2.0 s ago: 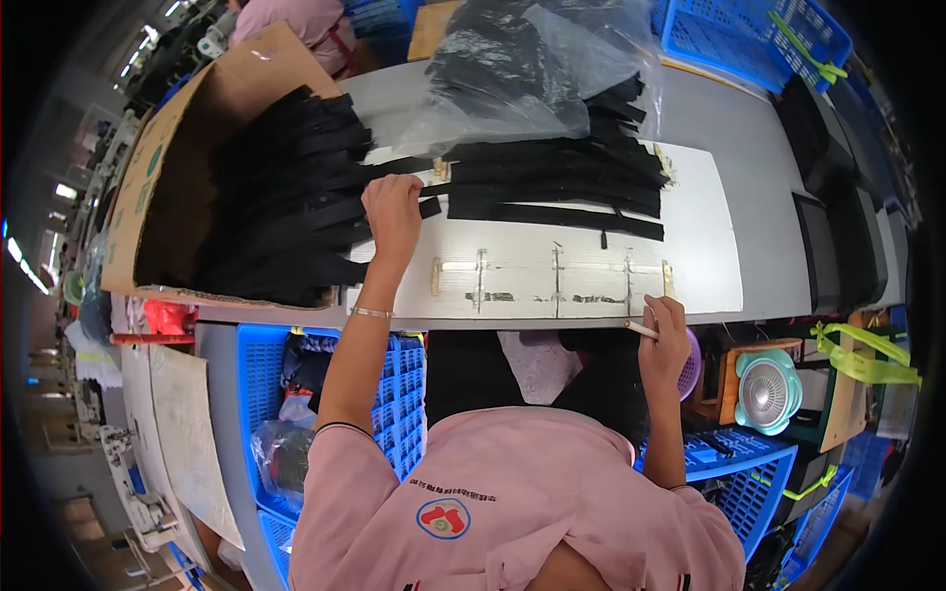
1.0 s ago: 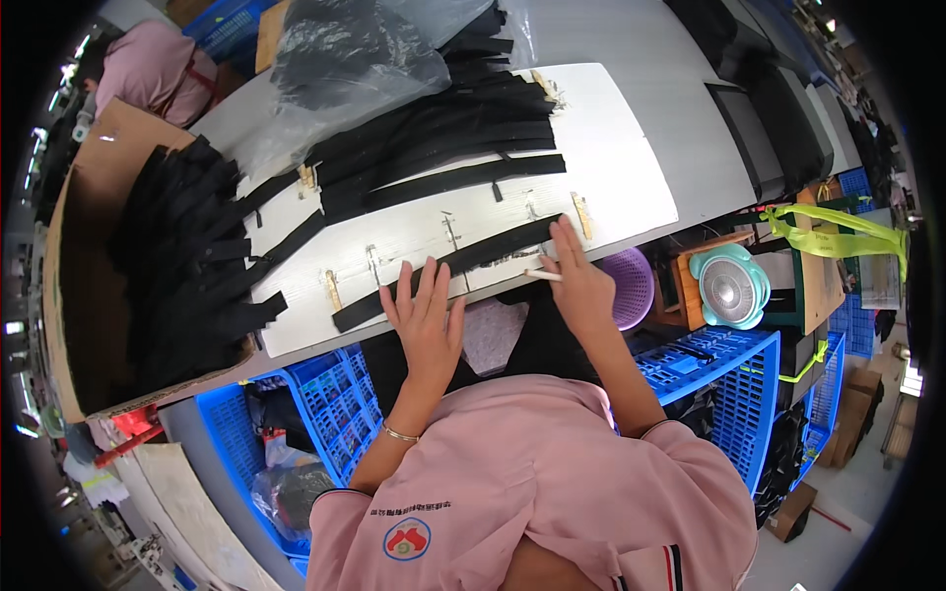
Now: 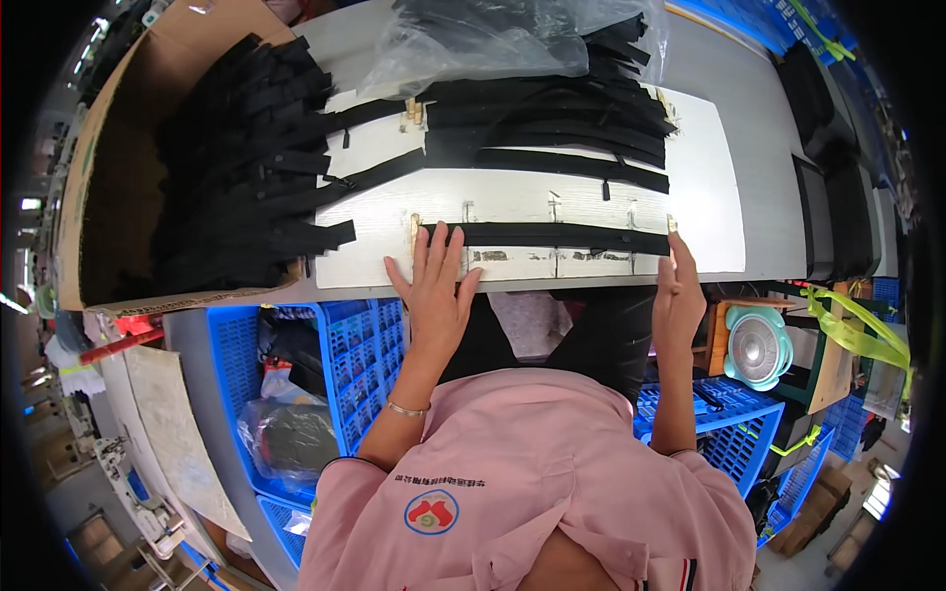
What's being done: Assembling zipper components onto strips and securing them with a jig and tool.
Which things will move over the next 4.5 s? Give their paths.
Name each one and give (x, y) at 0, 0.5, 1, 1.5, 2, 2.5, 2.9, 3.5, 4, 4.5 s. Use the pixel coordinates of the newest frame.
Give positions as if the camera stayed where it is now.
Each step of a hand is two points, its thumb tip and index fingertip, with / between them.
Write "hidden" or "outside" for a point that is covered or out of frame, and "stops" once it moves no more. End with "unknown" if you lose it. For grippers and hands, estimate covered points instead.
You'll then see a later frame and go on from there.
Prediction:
white marking pencil: (673, 266) (548, 215) (530, 223) (527, 228) (520, 234) (613, 231) (605, 234) (599, 235) (594, 238) (677, 243)
left hand: (475, 274)/(455, 234) (482, 272)/(461, 233) (484, 271)/(463, 233) (486, 272)/(464, 234) (482, 271)/(463, 233) (478, 273)/(459, 235) (484, 271)/(466, 234) (542, 243)/(542, 235) stops
right hand: (655, 261)/(666, 239) (505, 209)/(495, 219) (484, 221)/(487, 223) (485, 223)/(486, 223) (478, 237)/(482, 241) (574, 217)/(571, 226) (567, 221)/(566, 226) (562, 223)/(561, 225) (560, 234)/(561, 241) (648, 224)/(642, 234)

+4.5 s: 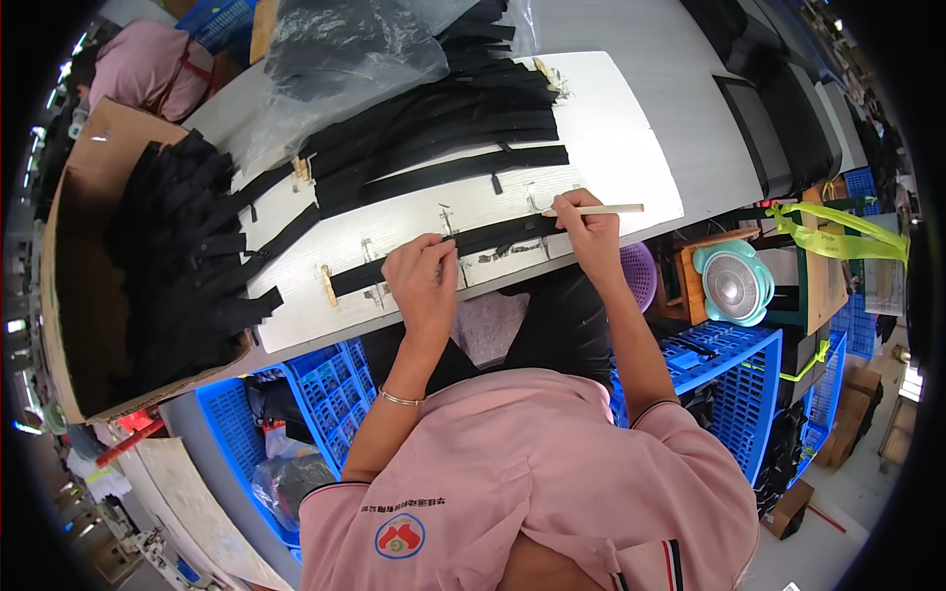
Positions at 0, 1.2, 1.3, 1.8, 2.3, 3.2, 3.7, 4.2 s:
white marking pencil: (596, 210) (575, 217) (581, 216) (609, 216) (603, 216) (576, 272) (595, 270) (497, 245)
black zipper strip: (458, 244) (447, 249) (450, 247) (436, 188) stops
black zipper strip: (259, 260) (259, 260) (259, 260) (259, 260) (249, 258) (438, 242) (440, 252) (424, 257)
left hand: (456, 253)/(452, 245) (524, 235)/(520, 223) (524, 240)/(522, 222) (489, 203)/(480, 173) (288, 241)/(278, 232) (458, 254)/(455, 235) (391, 300)/(368, 274) (397, 301)/(370, 271)
right hand: (559, 201)/(557, 212) (541, 218)/(541, 226) (546, 218)/(547, 227) (573, 204)/(567, 212) (567, 203)/(561, 210) (558, 250)/(554, 223) (582, 234)/(576, 214) (457, 242)/(450, 233)

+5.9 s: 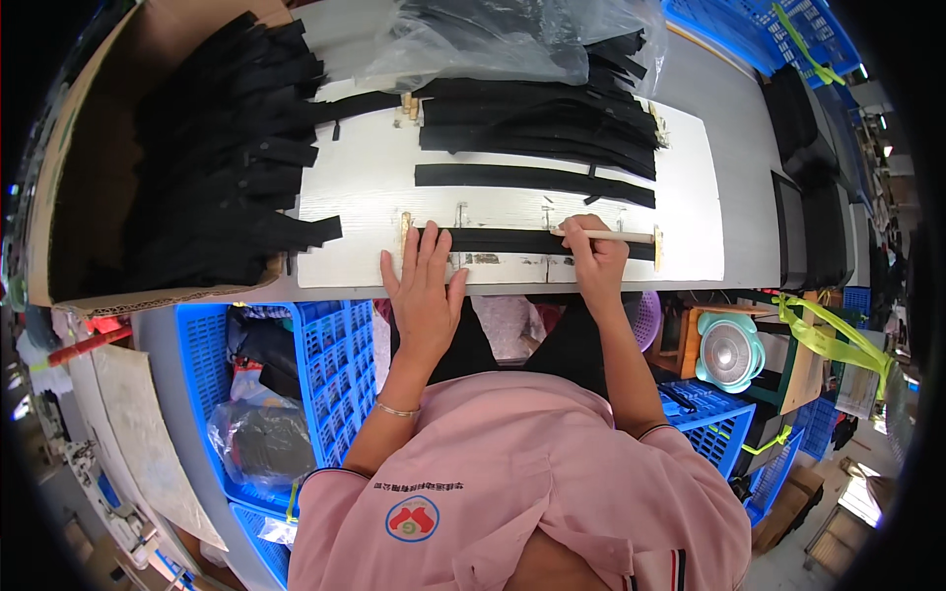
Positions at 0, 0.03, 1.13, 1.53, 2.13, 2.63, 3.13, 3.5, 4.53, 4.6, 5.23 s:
white marking pencil: (606, 235) (608, 234) (589, 242) (594, 245) (657, 243) (654, 245) (650, 245) (674, 255) (649, 257) (645, 253) (631, 294)
black zipper strip: (532, 241) (532, 241) (537, 241) (538, 242) (537, 243) (537, 243) (531, 242) (534, 203) (543, 176) stops
black zipper strip: (340, 108) (340, 108) (340, 108) (340, 108) (340, 108) (340, 108) (340, 108) (340, 108) (384, 211) (415, 225) (524, 240)
left hand: (461, 272)/(446, 235) (461, 272)/(446, 235) (534, 252)/(532, 244) (532, 252)/(531, 245) (596, 253)/(597, 244) (601, 253)/(602, 245) (596, 255)/(601, 242) (583, 227)/(587, 202) (441, 199)/(436, 198) (482, 216)/(477, 215) (551, 246)/(554, 226)
right hand: (566, 227)/(559, 229) (567, 226)/(560, 229) (557, 236)/(556, 240) (565, 243)/(562, 250) (629, 230)/(622, 232) (625, 236)/(618, 237) (623, 242)/(619, 249) (646, 241)/(636, 246) (634, 226)/(631, 216) (634, 223)/(634, 207) (617, 271)/(630, 246)

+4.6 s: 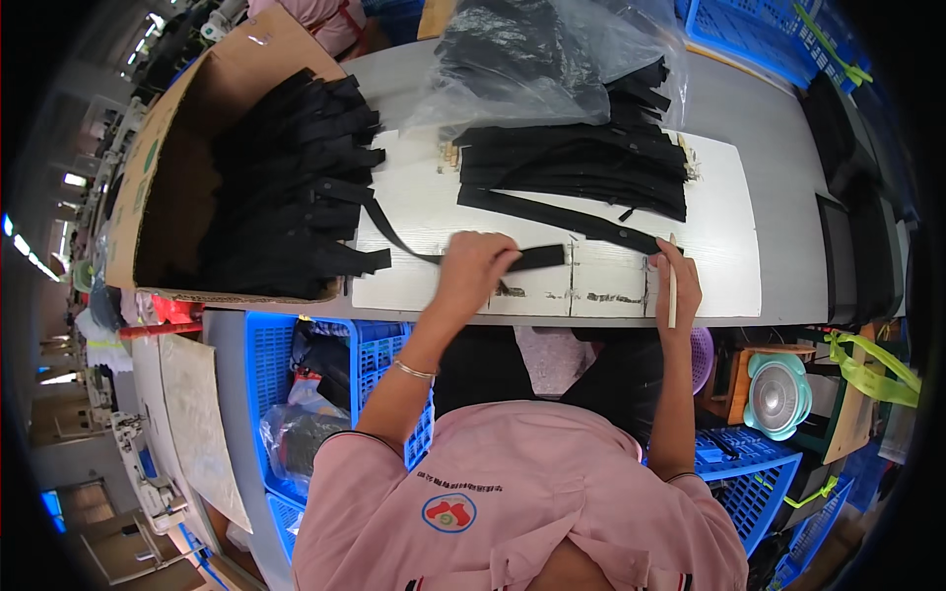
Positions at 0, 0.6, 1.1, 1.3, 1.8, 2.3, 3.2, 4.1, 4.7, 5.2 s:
white marking pencil: (673, 288) (660, 331) (664, 334) (666, 332) (553, 268) (544, 266) (599, 275) (619, 280) (622, 288) (635, 314)
black zipper strip: (451, 260) (553, 276) (566, 278) (565, 277) (561, 278) (554, 277) (559, 275) (562, 278) (572, 275) (592, 279)
left hand: (514, 254)/(510, 252) (579, 282)/(581, 263) (498, 308)/(483, 274) (500, 309)/(482, 274) (503, 308)/(486, 274) (508, 307)/(488, 274) (505, 308)/(486, 277) (562, 286)/(563, 276) (561, 286)/(561, 276) (538, 276)/(538, 268)
right hand: (661, 259)/(661, 242) (648, 307)/(659, 282) (663, 306)/(669, 286) (667, 301)/(672, 281) (516, 263)/(510, 257) (510, 261)/(508, 260) (566, 264)/(556, 272) (588, 265)/(584, 270) (590, 276)/(587, 283) (631, 296)/(645, 275)

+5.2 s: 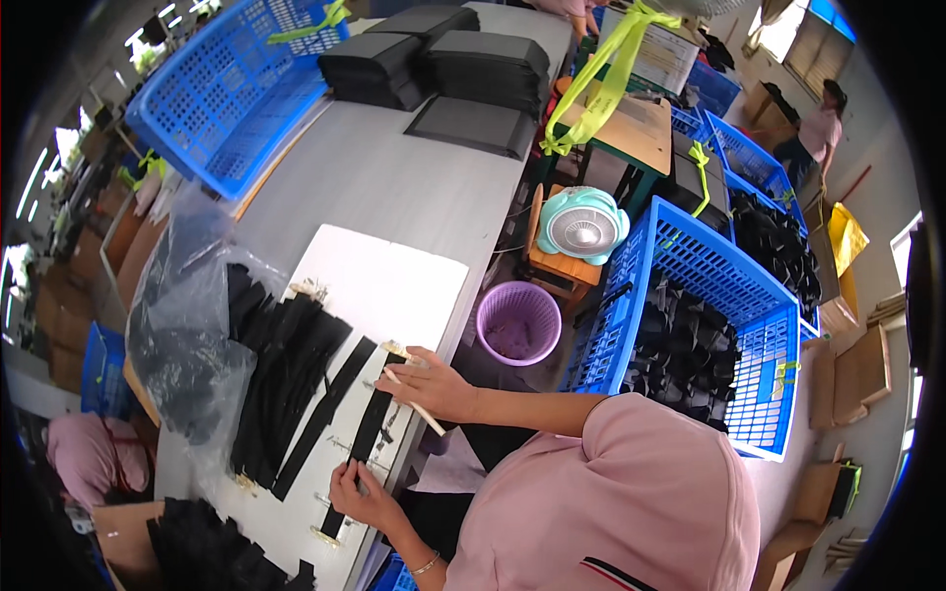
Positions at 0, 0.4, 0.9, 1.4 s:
white marking pencil: (415, 403) (420, 397) (416, 367) (400, 352)
left hand: (359, 468)/(352, 465) (367, 435)/(359, 429) (387, 404)/(381, 403) (388, 401)/(382, 398)
right hand: (399, 400)/(382, 385) (408, 388)/(392, 377) (389, 373)/(378, 368) (380, 376)/(384, 377)

